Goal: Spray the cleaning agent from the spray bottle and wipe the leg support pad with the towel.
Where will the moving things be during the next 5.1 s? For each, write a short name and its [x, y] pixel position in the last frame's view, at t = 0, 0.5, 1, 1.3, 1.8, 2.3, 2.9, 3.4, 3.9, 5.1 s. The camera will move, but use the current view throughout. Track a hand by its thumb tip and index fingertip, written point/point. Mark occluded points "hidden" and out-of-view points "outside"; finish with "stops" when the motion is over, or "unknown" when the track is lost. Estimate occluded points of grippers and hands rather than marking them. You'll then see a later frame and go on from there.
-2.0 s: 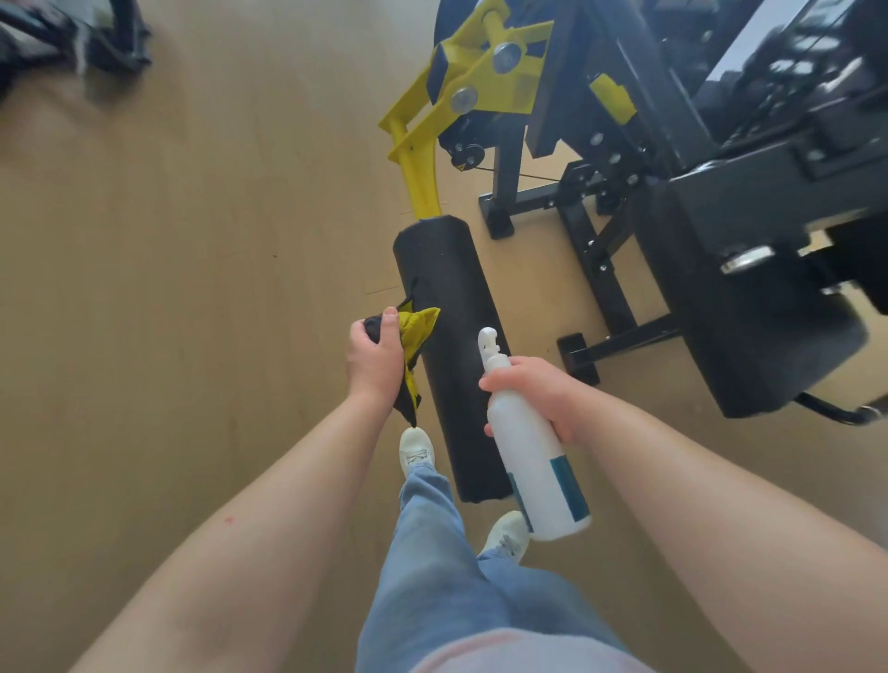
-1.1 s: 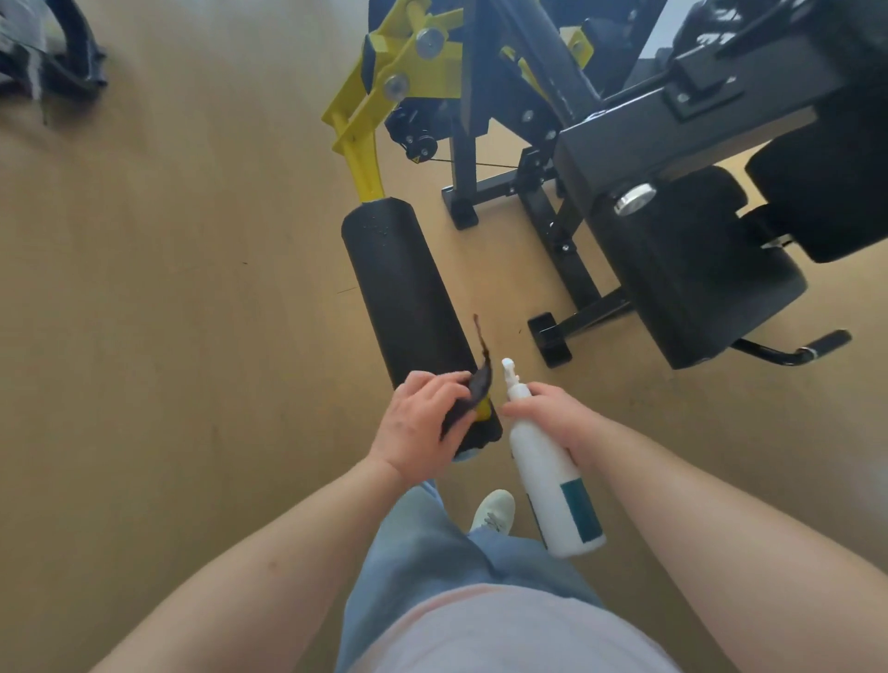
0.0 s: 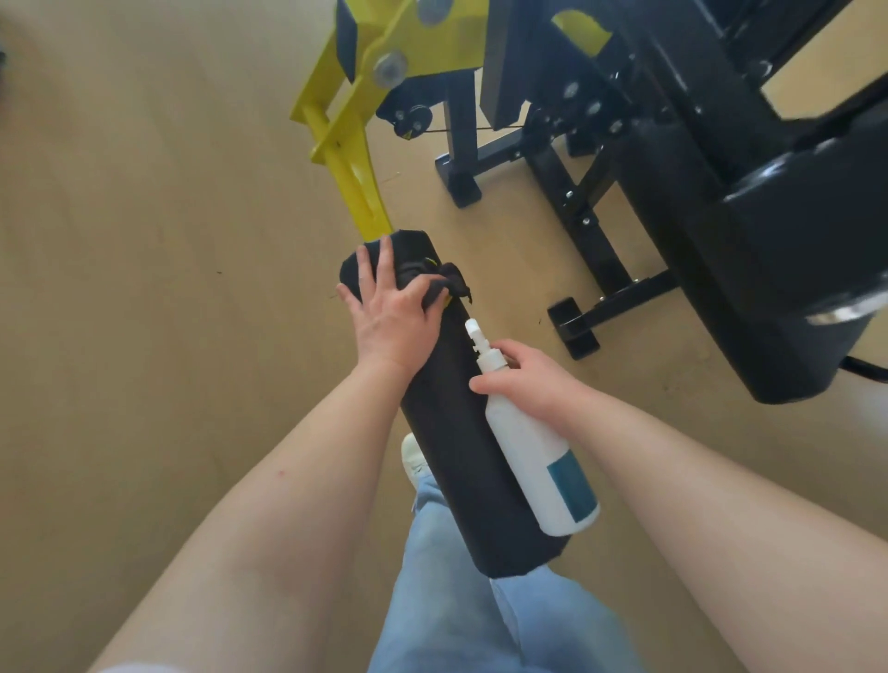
white spray bottle: [537, 451] [526, 426] [577, 516] [636, 592] [648, 562] [572, 467] [577, 490] [576, 539] [495, 423] [614, 600]
dark gray and yellow towel: [423, 280] [353, 235] [448, 403] [526, 528] [517, 433] [416, 251] [462, 338] [462, 442] [381, 368] [419, 493]
left hand: [442, 292]/[438, 292] [359, 237]/[362, 240] [458, 423]/[464, 419] [543, 556]/[544, 551] [530, 458]/[520, 446] [433, 262]/[425, 260] [483, 349]/[472, 350] [475, 462]/[484, 446] [339, 338]/[357, 339] [357, 451]/[388, 453]
right hand: [470, 377]/[475, 351] [462, 353]/[462, 341] [508, 442]/[510, 436] [562, 518]/[552, 509] [576, 488]/[575, 469] [509, 401]/[510, 385] [513, 420]/[513, 410] [497, 468]/[491, 449] [415, 362]/[425, 348] [519, 529]/[534, 520]

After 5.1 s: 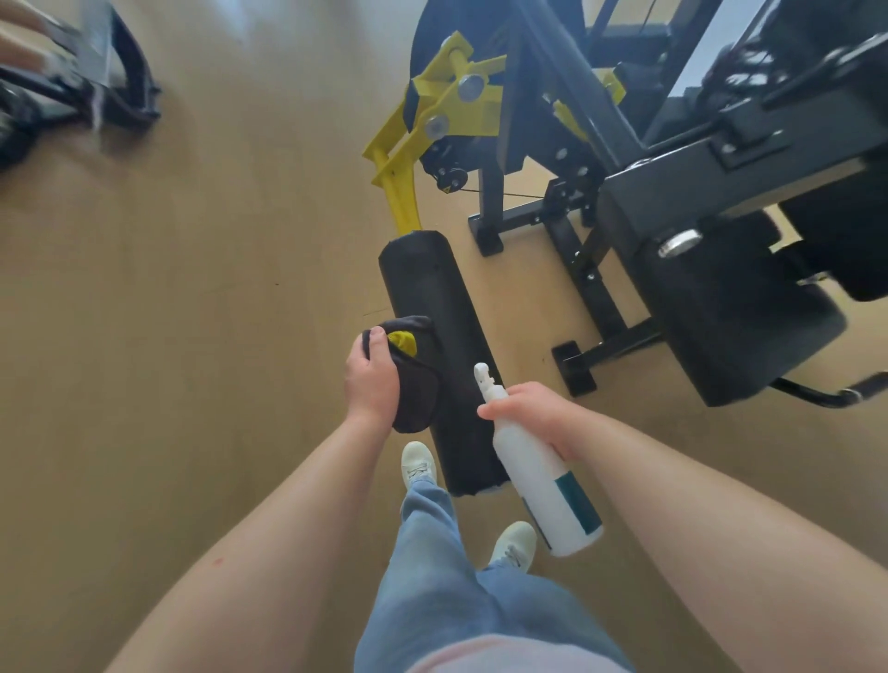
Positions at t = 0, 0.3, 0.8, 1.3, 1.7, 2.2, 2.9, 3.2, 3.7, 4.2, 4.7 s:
white spray bottle: [542, 476] [577, 534] [593, 522] [547, 471] [511, 395] [501, 381] [543, 465] [577, 503] [567, 494] [544, 434] [534, 439]
dark gray and yellow towel: [409, 369] [423, 400] [485, 448] [480, 386] [448, 314] [431, 233] [458, 337] [468, 458] [481, 376] [453, 269] [440, 240]
left hand: [373, 328]/[393, 335] [383, 359]/[401, 362] [530, 472]/[528, 452] [498, 403]/[499, 383] [462, 319]/[461, 314] [427, 219]/[424, 221] [466, 335]/[465, 347] [523, 465]/[508, 473] [483, 376]/[476, 372] [459, 261]/[454, 265] [441, 226]/[432, 230]
right hand: [477, 411]/[491, 417] [500, 473]/[516, 469] [535, 450]/[544, 444] [502, 403]/[505, 392] [462, 334]/[469, 327] [458, 326]/[465, 310] [495, 401]/[498, 400] [518, 434]/[518, 431] [513, 428]/[517, 425] [494, 377]/[501, 374] [487, 377]/[498, 388]

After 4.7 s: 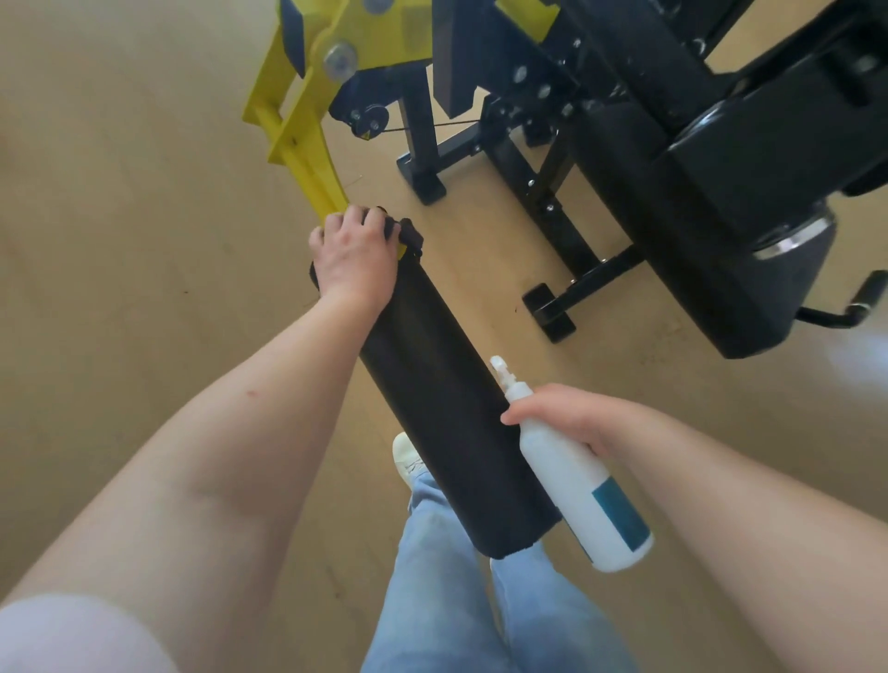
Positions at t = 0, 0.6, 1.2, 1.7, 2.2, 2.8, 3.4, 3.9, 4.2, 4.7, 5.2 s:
white spray bottle: [579, 487] [508, 443] [450, 394] [555, 503] [671, 613] [671, 592] [663, 569] [612, 513] [552, 445] [510, 384] [504, 382]
dark gray and yellow towel: [391, 239] [339, 336] [306, 347] [359, 417] [451, 505] [551, 509] [543, 507] [498, 423] [444, 362] [389, 222] [373, 257]
left hand: [389, 221]/[377, 225] [297, 309]/[312, 319] [259, 312]/[280, 326] [309, 379]/[328, 389] [405, 465]/[418, 470] [580, 528]/[564, 501] [593, 536]/[589, 490] [520, 428]/[519, 403] [473, 357]/[474, 346] [380, 204]/[373, 205] [386, 269]/[387, 291]
right hand: [502, 419]/[513, 420] [432, 369]/[439, 351] [374, 322]/[390, 323] [464, 433]/[475, 427] [556, 569]/[564, 543] [589, 520]/[587, 489] [590, 494]/[590, 456] [537, 437]/[541, 404] [484, 373]/[488, 343] [443, 332]/[447, 295] [419, 335]/[431, 316]

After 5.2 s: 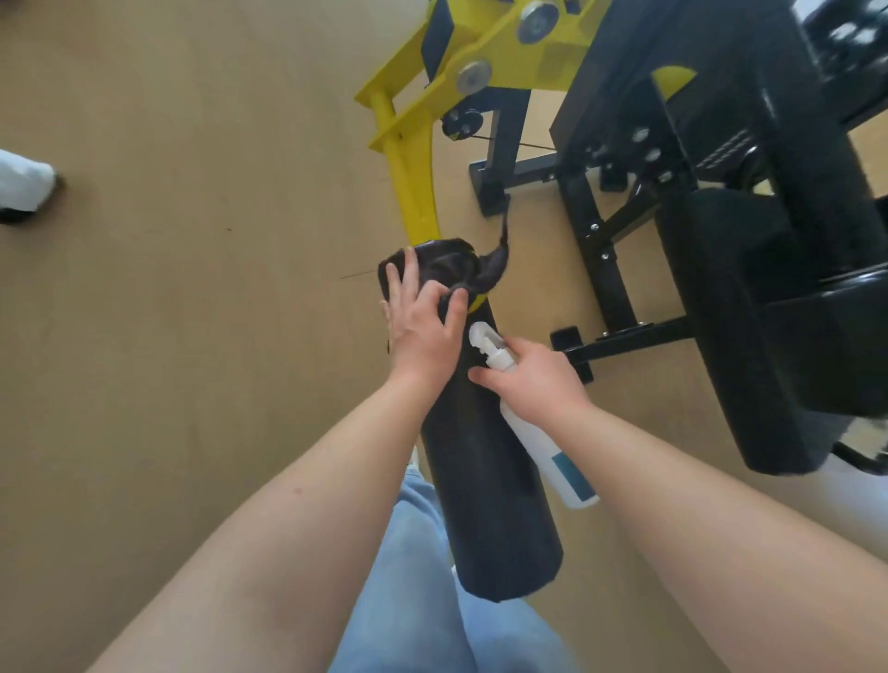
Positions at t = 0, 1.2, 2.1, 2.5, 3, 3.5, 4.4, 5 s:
white spray bottle: [541, 437] [630, 656] [517, 430] [543, 484] [620, 620] outside [624, 621] [563, 475]
dark gray and yellow towel: [451, 275] [513, 537] [383, 367] [397, 378] [434, 461] [500, 543] [532, 489] [480, 292]
left hand: [459, 291]/[453, 312] [543, 569]/[517, 570] [382, 373]/[369, 375] [396, 385]/[386, 387] [429, 469]/[416, 470] [502, 547]/[483, 544] [549, 499]/[536, 448] [483, 287]/[464, 272]
right hand: [472, 365]/[486, 347] [572, 592]/[568, 580] [459, 340]/[471, 337] [480, 390]/[493, 389] [540, 527]/[554, 520] [570, 658]/[584, 640] [572, 524]/[574, 487] [506, 404]/[516, 349]

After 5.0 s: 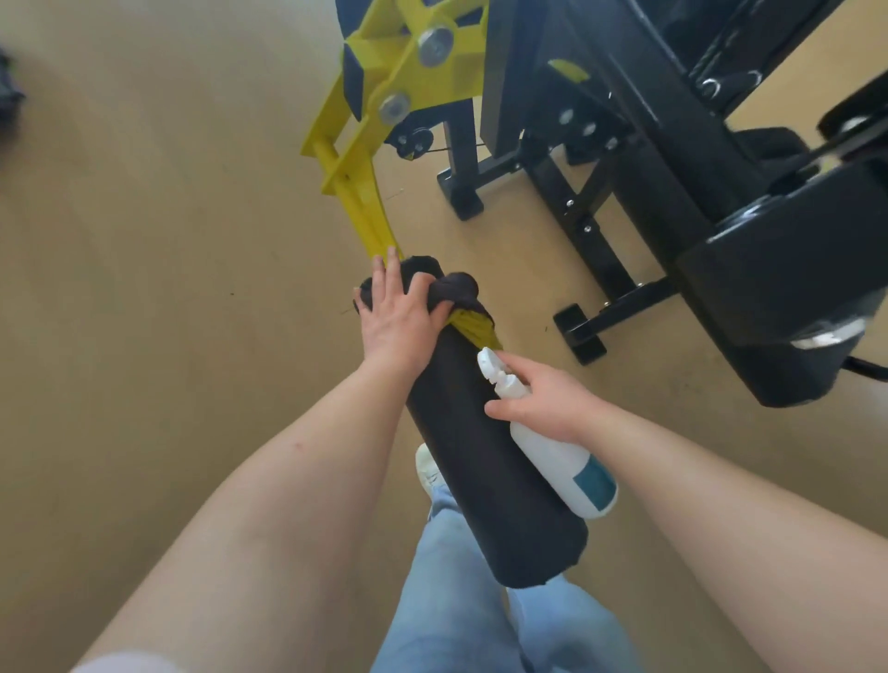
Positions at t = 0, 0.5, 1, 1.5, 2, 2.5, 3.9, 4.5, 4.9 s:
white spray bottle: [558, 455] [558, 464] [646, 564] [687, 614] [627, 554] [562, 489] [652, 619] [586, 523] [581, 533]
dark gray and yellow towel: [447, 303] [414, 292] [493, 456] [507, 530] [484, 435] [418, 312] [504, 492] [429, 333] [413, 261]
left hand: [447, 298]/[429, 288] [420, 328]/[412, 342] [518, 503]/[493, 499] [491, 561]/[482, 555] [506, 434]/[455, 407] [430, 305]/[386, 282] [526, 510]/[505, 475] [451, 340]/[426, 329] [421, 267]/[400, 250]
right hand: [489, 401]/[491, 347] [476, 406]/[489, 370] [550, 496]/[560, 461] [583, 549]/[588, 501] [535, 489]/[531, 447] [487, 411]/[494, 385] [564, 550]/[557, 523] [516, 448]/[522, 431] [516, 460]/[521, 437]

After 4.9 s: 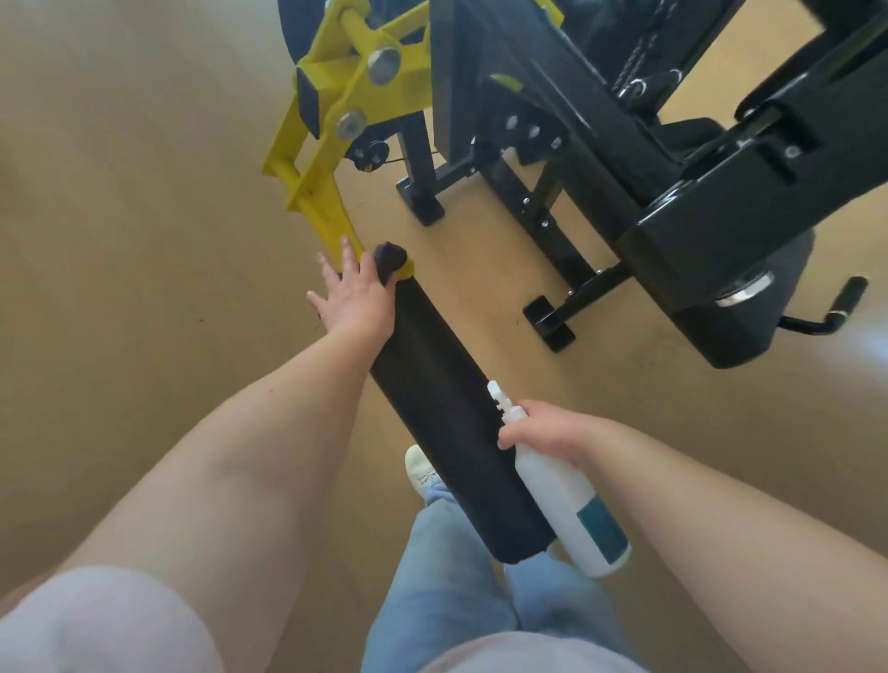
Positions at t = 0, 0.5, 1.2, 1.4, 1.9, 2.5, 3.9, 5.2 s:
white spray bottle: [566, 500] [581, 522] [675, 565] [670, 567] [611, 504] [556, 494] [691, 569] [608, 522]
dark gray and yellow towel: [384, 266] [423, 356] [518, 511] [520, 526] [477, 408] [397, 287] [517, 492] [413, 326]
left hand: [392, 271]/[370, 257] [430, 363]/[420, 337] [546, 530]/[539, 489] [565, 547]/[558, 498] [494, 407]/[479, 390] [403, 292]/[389, 278] [583, 542]/[576, 502] [477, 338]/[462, 329]
right hand: [500, 440]/[502, 420] [507, 470]/[496, 446] [591, 531]/[569, 493] [586, 527]/[565, 499] [532, 455]/[527, 424] [497, 432]/[503, 428] [612, 511]/[594, 474] [556, 456]/[542, 400]

